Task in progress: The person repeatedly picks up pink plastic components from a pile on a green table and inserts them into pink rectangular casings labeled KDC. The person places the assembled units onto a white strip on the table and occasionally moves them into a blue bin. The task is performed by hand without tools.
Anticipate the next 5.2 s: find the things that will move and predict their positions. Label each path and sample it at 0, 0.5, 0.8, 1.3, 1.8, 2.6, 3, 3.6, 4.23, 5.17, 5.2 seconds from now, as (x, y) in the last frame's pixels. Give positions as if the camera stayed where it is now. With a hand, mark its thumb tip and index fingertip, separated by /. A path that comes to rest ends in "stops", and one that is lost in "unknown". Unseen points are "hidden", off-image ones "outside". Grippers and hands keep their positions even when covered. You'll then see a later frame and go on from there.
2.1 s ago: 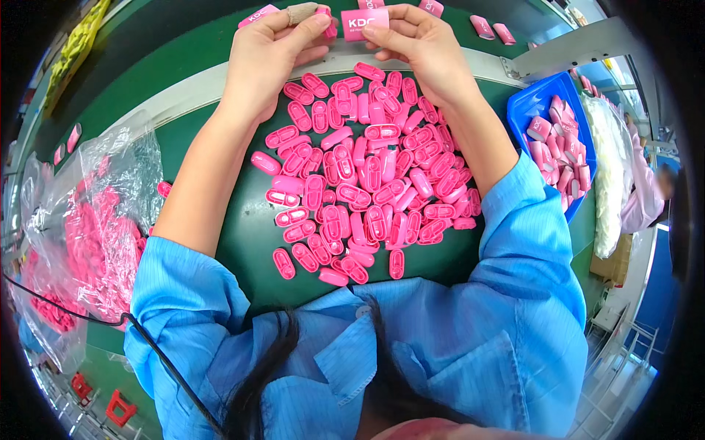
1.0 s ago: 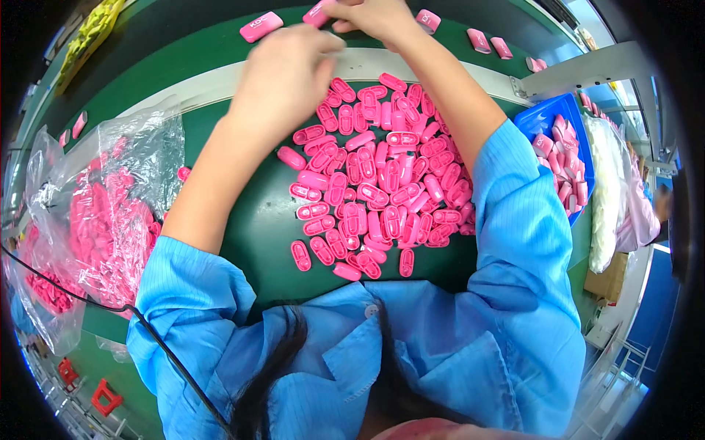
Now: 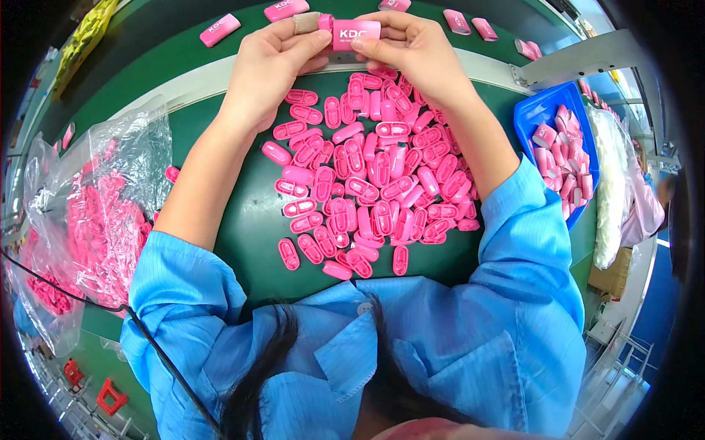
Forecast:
pink KDC casing: (357, 35) (349, 32) (318, 19) (253, 21) stops
pink KDC casing: (394, 4) (394, 4) (383, 5) (371, 6) (353, 40) (338, 23) (333, 12) (313, 17) (437, 16) hidden hidden
pink KDC casing: (456, 22) (456, 22) (456, 22) (456, 22) (456, 22) (456, 22) (456, 22) (456, 22) (456, 22) (384, 14) (380, 11)
pink oval end cap: hidden hidden hidden (314, 60) (324, 33) (311, 27) (295, 31) (283, 35) (312, 27) (326, 22) (326, 22)
left hand: (325, 35)/(328, 23) (336, 47)/(320, 15) (297, 39)/(297, 2) (324, 66)/(326, 45) (324, 36)/(327, 22) (317, 45)/(294, 4) (350, 98)/(373, 89) (266, 27)/(248, 31) (316, 28)/(314, 10) (331, 30)/(332, 22) (331, 30)/(333, 22)
right hand: (358, 40)/(354, 26) (356, 38)/(350, 22) (324, 27)/(324, 19) (365, 2)/outside (360, 46)/(354, 32) (343, 30)/(342, 18) outside (308, 18)/(316, 8) (444, 29)/(448, 19) (386, 24)/(383, 7) (382, 27)/(378, 10)

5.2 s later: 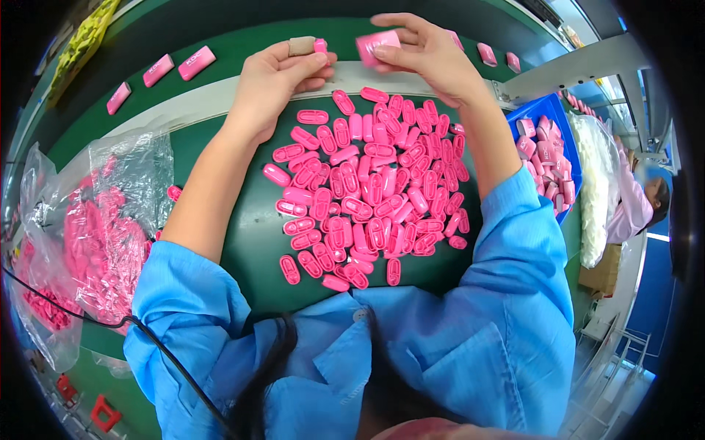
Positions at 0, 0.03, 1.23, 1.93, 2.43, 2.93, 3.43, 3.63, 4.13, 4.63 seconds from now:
pink KDC casing: (378, 46) (373, 45) (361, 66) (329, 30) (316, 34) stops
pink KDC casing: (442, 44) (442, 44) (442, 44) (396, 34) (372, 31) (362, 58) (363, 62) (365, 61) (361, 58) (287, 35)
pink KDC casing: (454, 40) (454, 40) (454, 40) (454, 40) (454, 40) (454, 40) (454, 40) (454, 40) (454, 40) (352, 23)
pink oval end cap: (321, 47) (320, 47) (337, 57) hidden hidden hidden hidden hidden hidden hidden
pink oval end cap: hidden hidden hidden hidden (344, 77) (326, 50) (335, 55) (337, 54) (339, 55) hidden
left hand: (325, 55)/(325, 45) (325, 55)/(326, 46) (338, 68)/(332, 52) (332, 56)/(320, 47) (355, 83)/(351, 61) (328, 61)/(326, 44) (336, 65)/(330, 49) (337, 61)/(335, 45) (349, 73)/(346, 40) (317, 115)/(316, 98)
right hand: (376, 48)/(373, 30) (372, 51)/(368, 33) (367, 66)/(363, 45) (342, 24)/(350, 12) (366, 26)/(365, 7) (363, 63)/(358, 52) (364, 66)/(361, 48) (365, 66)/(362, 44) (367, 64)/(364, 42) (350, 15)/(359, 6)

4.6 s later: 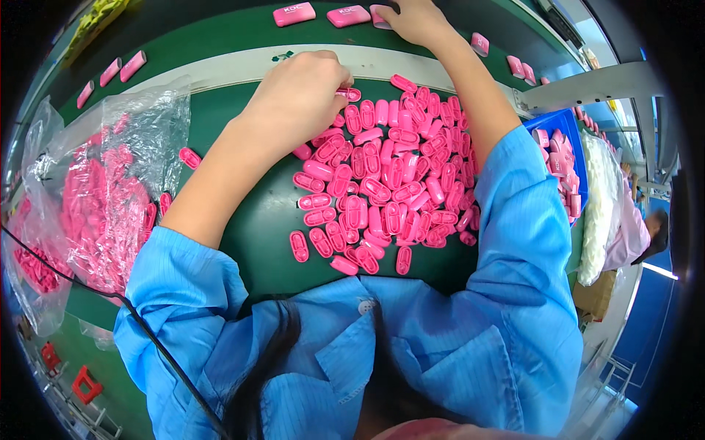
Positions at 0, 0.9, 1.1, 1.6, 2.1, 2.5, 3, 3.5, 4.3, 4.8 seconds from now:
pink KDC casing: (381, 15) (399, 51) (400, 52) (373, 31) (276, 22) stops
pink KDC casing: (467, 43) (467, 43) (467, 43) (429, 29) (402, 22) (404, 37) (412, 57) (414, 61) (363, 27) (269, 26)
pink KDC casing: (479, 44) (479, 44) (479, 44) (479, 44) hidden hidden hidden hidden hidden (395, 19)
pink oval end cap: (347, 95) (371, 42) (371, 44) hidden hidden hidden hidden hidden hidden hidden
pink oval end cap: (403, 84) (403, 84) (403, 84) (403, 84) (402, 80) (371, 52) (372, 40) (377, 48) hidden hidden
left hand: (340, 97)/(341, 81) (357, 47)/(358, 32) (369, 49)/(366, 32) (355, 37)/(357, 9) (393, 82)/(403, 71) (368, 53)/(370, 43) (369, 47)/(366, 35) (368, 63)/(369, 34) (343, 31)/(350, 8) (351, 87)/(363, 68)
right hand: (381, 6)/outside (394, 54)/(390, 37) (397, 56)/(393, 38) (370, 31)/(371, 26) (385, 19)/(392, 9) (388, 37)/(403, 23) (398, 56)/(390, 42) (395, 55)/(393, 39) (361, 29)/(369, 20) (392, 13)/(400, 5)

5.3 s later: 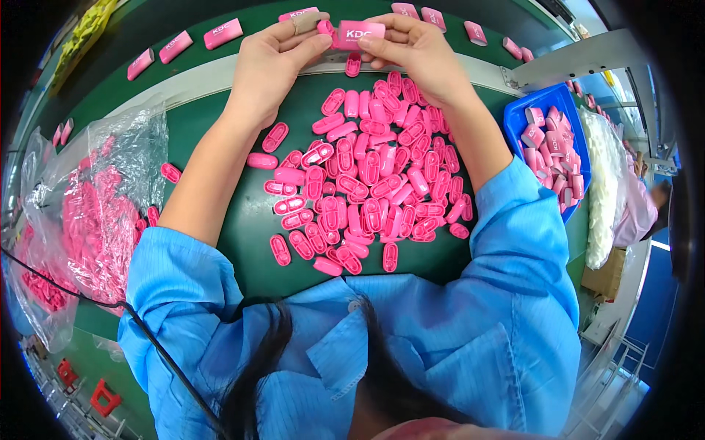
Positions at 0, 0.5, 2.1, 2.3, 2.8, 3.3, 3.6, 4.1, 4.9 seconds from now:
pink KDC casing: (360, 35) (354, 37) (286, 12) stops
pink KDC casing: (405, 10) (405, 10) (342, 10) (350, 13) (355, 42) (348, 41) (336, 36) (200, 45) (200, 45)
pink KDC casing: (433, 18) (433, 18) (433, 18) (433, 18) (433, 18) (433, 18) (433, 18) (400, 22) (348, 34)
pink oval end cap: (354, 64) (354, 64) (354, 56) (332, 50) (326, 34) (328, 37) hidden hidden hidden
pink oval end cap: (275, 136) (275, 136) (275, 136) (275, 136) (275, 136) (275, 136) (277, 134) (280, 130) (318, 31)
left hand: (324, 35)/(324, 19) (335, 46)/(335, 27) (358, 61)/(341, 52) (347, 56)/(343, 33) (329, 45)/(326, 28) (336, 46)/(326, 28) (337, 57)/(319, 27) (282, 127)/(271, 116) (319, 36)/(317, 31)
right hand: (365, 41)/(359, 31) (363, 43)/(358, 26) outside (354, 10)/(359, 7) (365, 44)/(356, 33) (365, 45)/(360, 30) (348, 37)/(351, 20) outside (355, 37)/(351, 24)

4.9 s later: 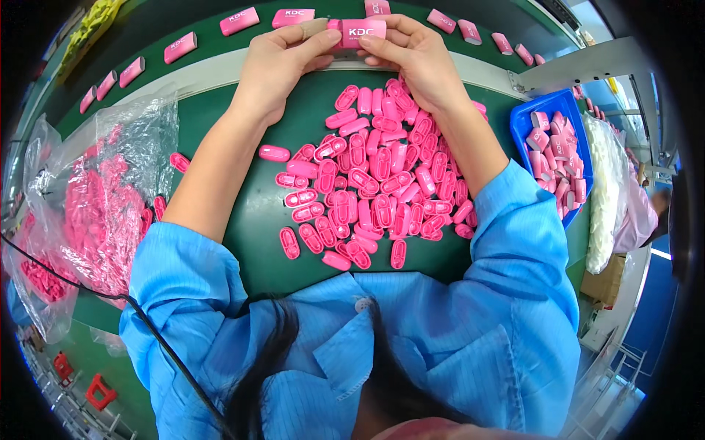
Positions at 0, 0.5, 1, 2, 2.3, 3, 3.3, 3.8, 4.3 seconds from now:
pink KDC casing: (363, 33) (358, 33) (318, 8) (274, 16) stops
pink KDC casing: (377, 7) (377, 7) (377, 7) (366, 40) (361, 39) (295, 15) stops
pink KDC casing: (442, 20) (442, 20) (442, 20) hidden hidden hidden (367, 19) (356, 22) (361, 36)
pink oval end cap: (347, 97) (347, 97) (347, 97) (337, 32) (335, 33) hidden hidden hidden hidden
pink oval end cap: hidden hidden hidden (363, 99) (363, 99) (368, 100) (357, 93) (329, 29) (324, 25)
left hand: (334, 34)/(331, 29) (345, 51)/(334, 31) (335, 69)/(322, 52) (340, 40)/(333, 30) (346, 51)/(342, 30) (350, 102)/(369, 96) (352, 94)/(364, 73) (329, 36)/(328, 31) (328, 33)/(328, 24)
right hand: (369, 37)/(364, 23) (364, 35)/(360, 20) outside (369, 44)/(361, 31) (367, 43)/(361, 26) outside (361, 17)/(362, 6) (371, 26)/(370, 20) (368, 39)/(360, 24)

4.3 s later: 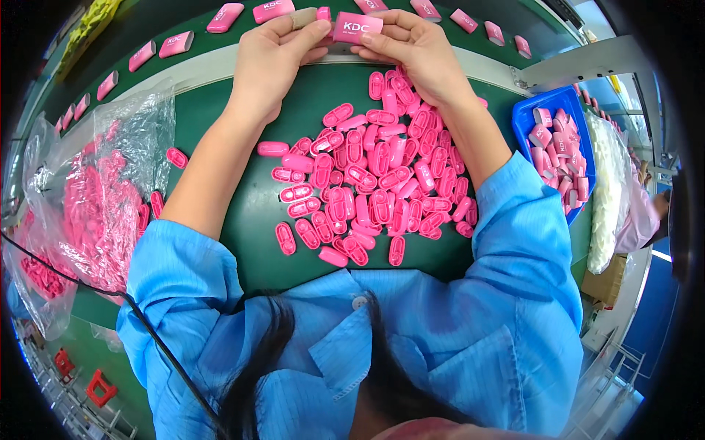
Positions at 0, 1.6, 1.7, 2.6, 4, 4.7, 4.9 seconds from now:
pink KDC casing: (358, 27) (294, 0) outside outside stops
pink KDC casing: hidden hidden hidden (389, 1) (388, 5) (375, 15) (379, 13)
left hand: (327, 27)/(328, 18) (300, 11)/outside (311, 13)/outside (358, 222)/(360, 122) (360, 15)/(362, 7) (354, 23)/(349, 13) (361, 20)/(355, 2)
right hand: (368, 33)/(360, 19) (297, 12)/outside (295, 9)/outside (369, 10)/outside (381, 5)/outside (384, 20)/(377, 2) (385, 17)/outside

